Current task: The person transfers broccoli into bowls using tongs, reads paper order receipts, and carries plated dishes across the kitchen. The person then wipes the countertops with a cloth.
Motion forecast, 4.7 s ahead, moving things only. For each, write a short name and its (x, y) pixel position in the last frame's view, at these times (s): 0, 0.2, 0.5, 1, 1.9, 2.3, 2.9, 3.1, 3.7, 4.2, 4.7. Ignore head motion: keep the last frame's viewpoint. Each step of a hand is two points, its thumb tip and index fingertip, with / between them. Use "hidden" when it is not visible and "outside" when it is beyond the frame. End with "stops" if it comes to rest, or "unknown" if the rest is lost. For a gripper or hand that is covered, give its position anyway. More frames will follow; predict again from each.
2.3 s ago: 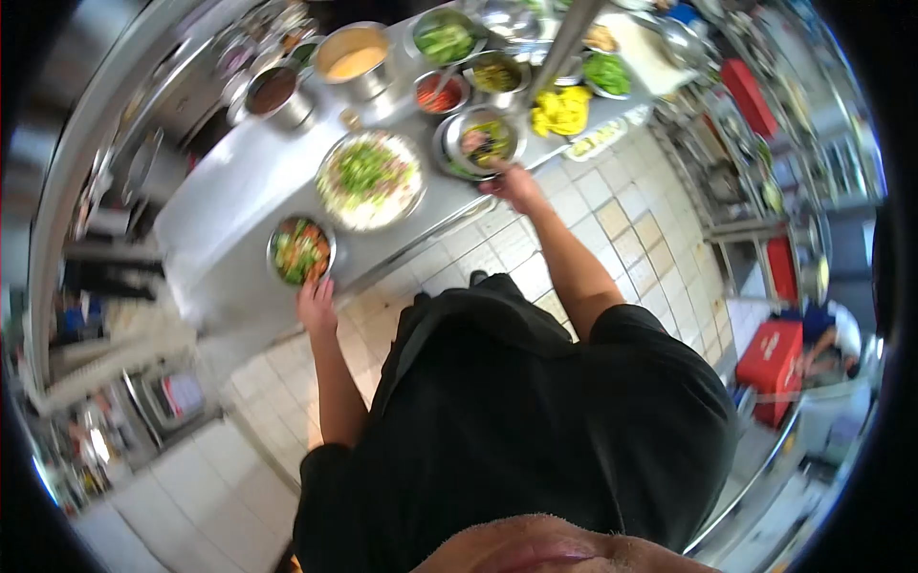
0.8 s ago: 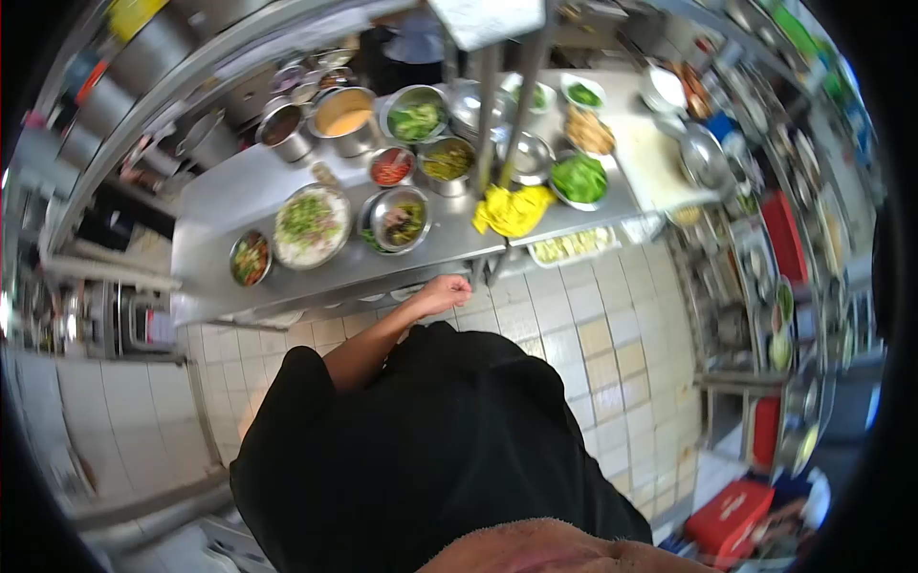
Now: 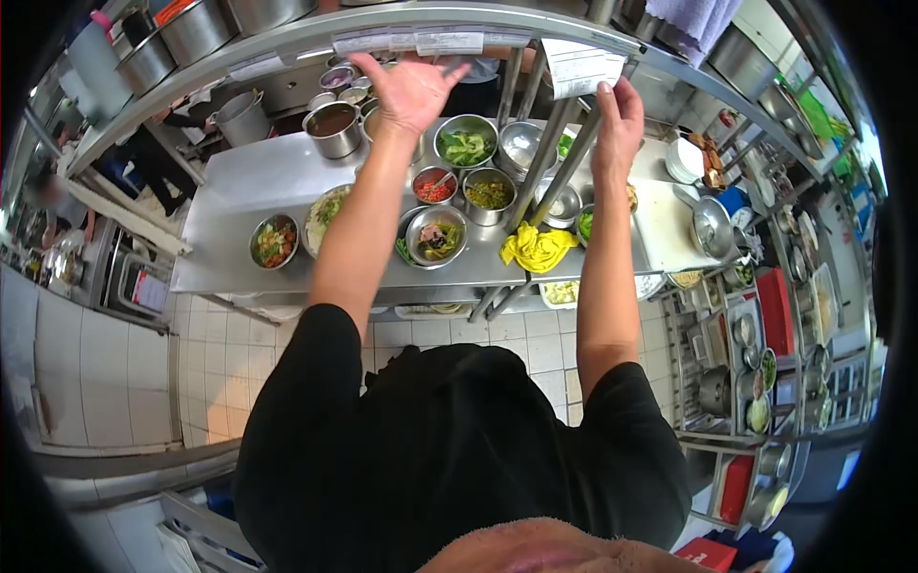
bunch of paper order receipts: (582, 67) (583, 72) (575, 80) (554, 83) (531, 68) (524, 74) (514, 69) (511, 67) (498, 65) stops
left hand: (346, 58)/(426, 23) (380, 61)/(448, 24) (417, 55)/(456, 37) (444, 85)/(457, 63) (447, 88)/(450, 67) (441, 86)/(446, 70) (442, 86)/(448, 74) (442, 85)/(448, 74) (429, 81)/(439, 71) stops
right hand: (606, 87)/(615, 79) (604, 80)/(610, 74) (599, 89)/(596, 83) (572, 97)/(572, 75) (548, 79)/(546, 66) (542, 85)/(541, 75) (536, 75)/(534, 68) (527, 75)/(526, 69) (519, 71)/(519, 62) (519, 72)/(521, 60) (505, 70)/(509, 54)

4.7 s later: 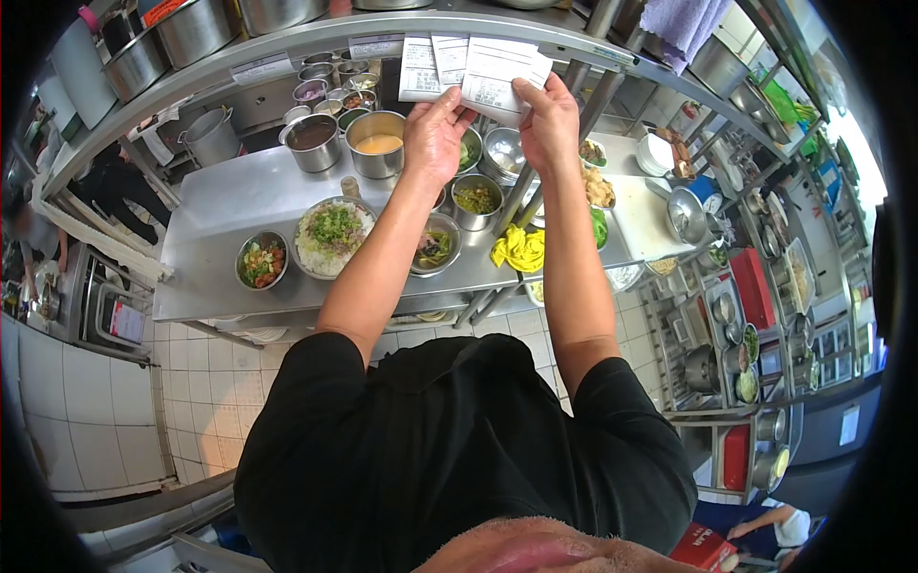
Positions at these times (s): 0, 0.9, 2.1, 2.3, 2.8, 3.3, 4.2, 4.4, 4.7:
bunch of paper order receipts: (485, 74) (482, 76) (445, 75) (448, 75) (432, 71) (403, 78) (549, 185) (631, 236) (670, 269)
left hand: (452, 91)/(452, 83) (425, 96)/(439, 94) (355, 60)/(365, 55) (354, 60)/(364, 53) (363, 62)/(372, 60) (225, 104)/(215, 101) (429, 162)/(426, 150) (554, 200)/(555, 186) (645, 241)/(649, 235)
right hand: (520, 81)/(522, 66) (506, 81)/(511, 62) (472, 84)/(479, 60) (476, 83)/(482, 59) (456, 86)/(464, 63) (411, 85)/(416, 57) (558, 203)/(563, 177) (635, 250)/(642, 233) (672, 281)/(679, 271)

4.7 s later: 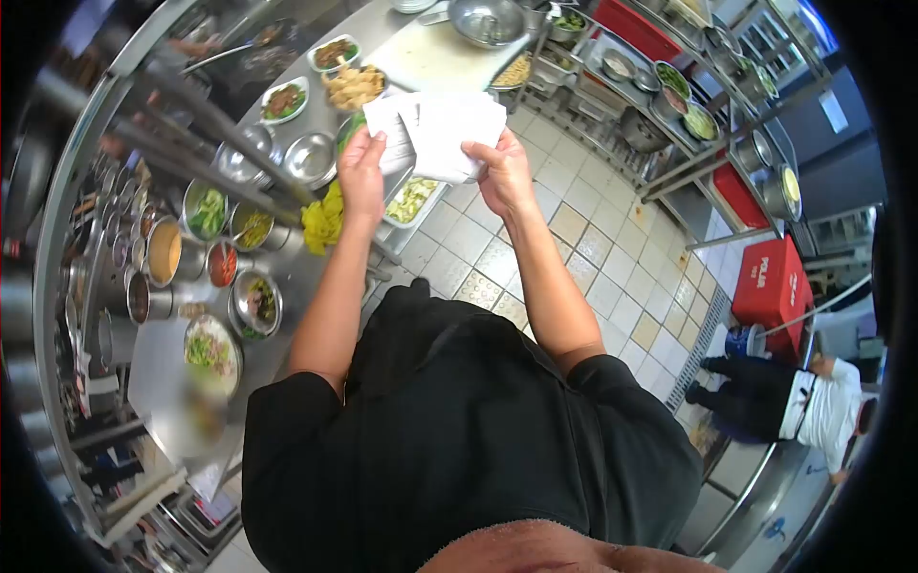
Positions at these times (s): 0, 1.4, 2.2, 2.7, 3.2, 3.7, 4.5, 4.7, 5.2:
bunch of paper order receipts: (450, 133) outside hidden hidden hidden hidden hidden hidden hidden
white dish of meat and broccoli: (284, 100) (284, 100) (284, 100) (284, 100) (282, 103) (287, 80) (324, 344) (277, 450) (251, 565)
white dish of meat and broccoli: (334, 54) (334, 54) (334, 54) (334, 54) (332, 56) (337, 31) (381, 171) (291, 329) (208, 500)
left hand: (384, 137)/(387, 121) outside (505, 50)/(495, 57) (316, 90)/(312, 98) (292, 115)/(293, 117) (297, 98)/(293, 106) (352, 366)/(332, 358) (308, 460)/(294, 454) (275, 564)/(269, 562)
right hand: (462, 147)/(467, 121) outside outside/(568, 2) outside (342, 40)/(340, 48) (356, 24)/(353, 31) (413, 131)/(405, 145) (307, 281)/(303, 289) (204, 475)/(205, 477)

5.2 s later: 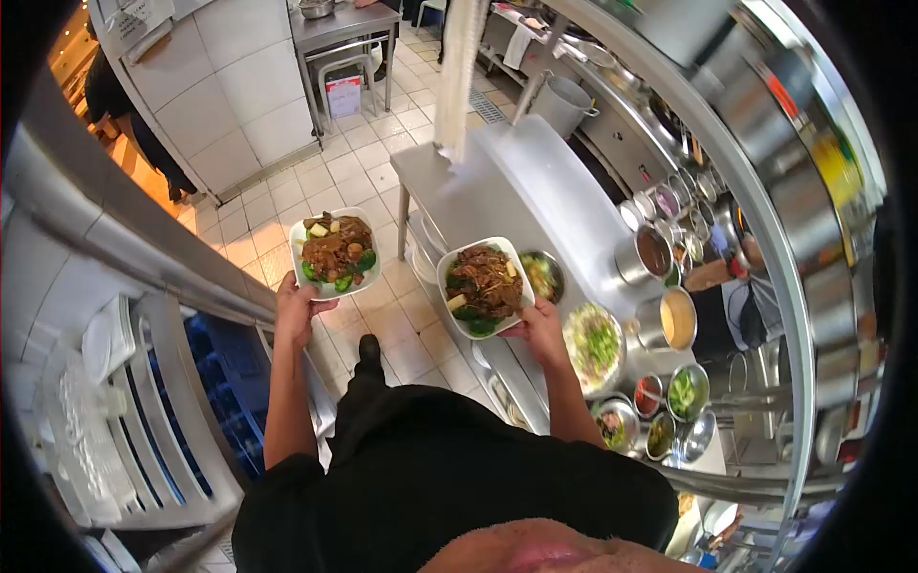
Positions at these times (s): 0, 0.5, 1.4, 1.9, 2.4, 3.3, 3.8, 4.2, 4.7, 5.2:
white dish of meat and broccoli: (334, 252) (324, 81) (327, 21) (346, 12) (351, 2) outside outside hidden hidden hidden
white dish of meat and broccoli: (485, 286) (380, 131) (376, 18) (384, 11) (379, 8) (368, 7) (368, 7) hidden hidden hidden
left hand: (318, 290)/(319, 269) (309, 102)/(310, 99) (316, 34)/(319, 34) (338, 23)/(338, 24) (349, 10)/(349, 12) (359, 34)/(361, 34) (380, 65)/(384, 66) (393, 146)/(397, 152) (439, 306)/(443, 314) (541, 464)/(542, 465)
right hand: (522, 310)/(510, 298) (404, 147)/(400, 145) (389, 29)/(388, 29) (395, 18)/(393, 18) (390, 13)/(389, 16) (380, 65)/(376, 67) (362, 160)/(363, 162) (318, 248)/(324, 250) (314, 354)/(317, 350) (442, 520)/(444, 513)

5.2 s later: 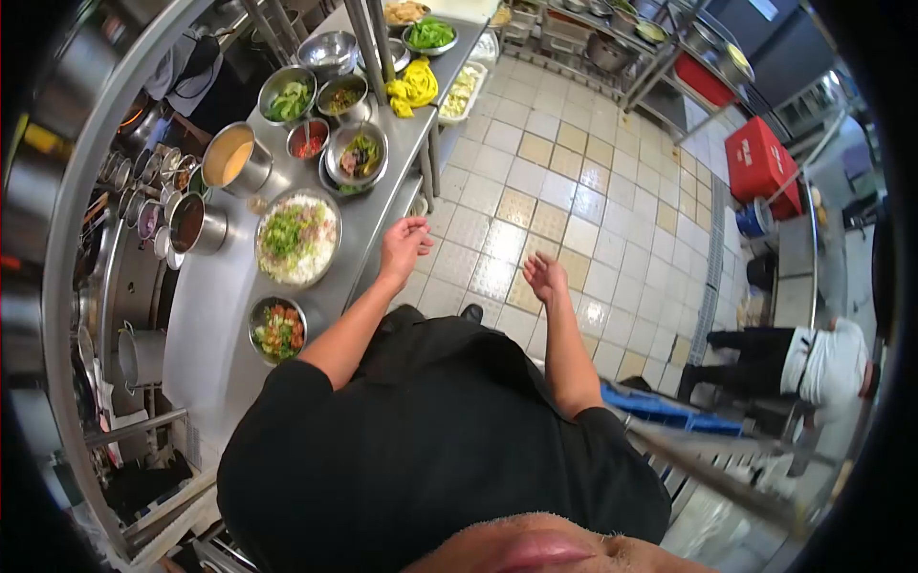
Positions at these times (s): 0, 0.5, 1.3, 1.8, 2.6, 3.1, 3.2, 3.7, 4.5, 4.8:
steel bowl of fried pieces: (404, 11) (404, 11) (394, 16) (322, 36) stops
steel bowl of sliced green vegetables: (430, 34) (430, 34) (430, 29) (423, 27) (390, 21) (375, 17) (375, 17) (375, 15) (421, 23) (428, 21)
yellow cloth: (413, 86) (413, 86) (413, 86) (413, 86) (413, 81) (453, 1) outside (432, 23) outside outside
left hand: (424, 229)/(426, 224) (441, 102)/(440, 102) (446, 44)/(437, 47) (435, 41)/(424, 50) (421, 70)/(414, 71) (413, 20)/(412, 27) (397, 25)/(396, 34) (390, 22)/(386, 24) (442, 30)/(433, 31) (448, 30)/(440, 30)
right hand: (540, 254)/(533, 254) (491, 29)/(488, 33) (412, 6)/(403, 8) (356, 16)/(348, 22) (406, 10)/(402, 14) outside outside (435, 28)/(418, 24) (349, 4)/outside (360, 0)/outside

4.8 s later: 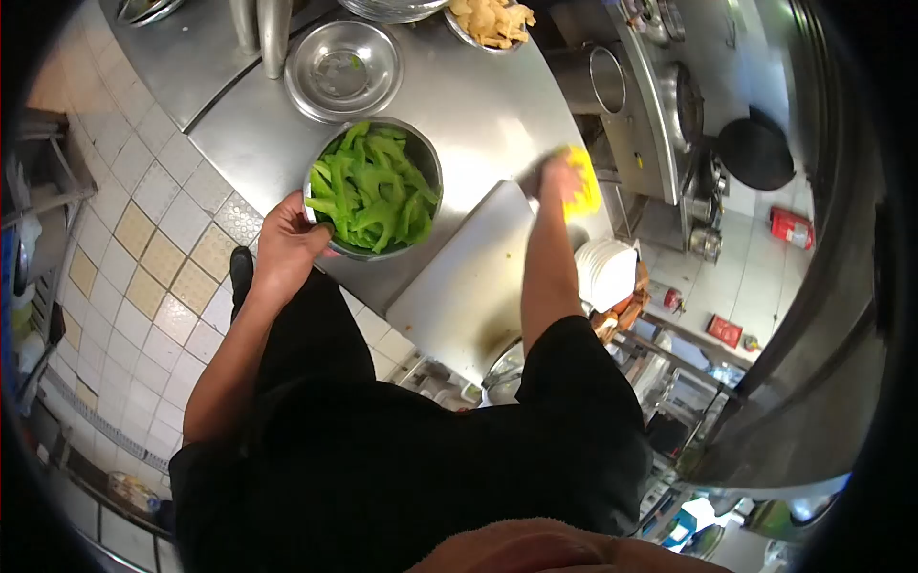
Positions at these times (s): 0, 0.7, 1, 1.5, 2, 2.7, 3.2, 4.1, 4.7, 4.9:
steel bowl of sliced green vegetables: (374, 189) (447, 138) (463, 115) (455, 103) stops
yellow cloth: (577, 182) (373, 240) (369, 242) (369, 242) (369, 242) (369, 242) (369, 242) (312, 193) (307, 184) (308, 185)
empty white square dish: (612, 274) (612, 274) (612, 274) (606, 264) (615, 276) (575, 197) (581, 205) stops
empty white square dish: hidden hidden hidden hidden hidden (614, 278) (620, 281) (616, 273) (557, 117) (551, 121)
left hand: (328, 227)/(334, 207) (399, 162)/(401, 148) (428, 132)/(424, 127) (416, 146)/(406, 147) (267, 216)/(268, 208) (193, 320)/(189, 309) (203, 305)/(203, 299) (354, 217)/(359, 171) (347, 195)/(347, 151) (349, 196)/(349, 152)
right hand: (567, 151)/(581, 166) (332, 255)/(361, 214) (467, 275)/(467, 259) (596, 287)/(592, 292) (621, 312)/(619, 313) (583, 229)/(578, 227) (612, 285)/(622, 291) (611, 288)/(613, 298) (537, 139)/(540, 139) (530, 148)/(543, 140)

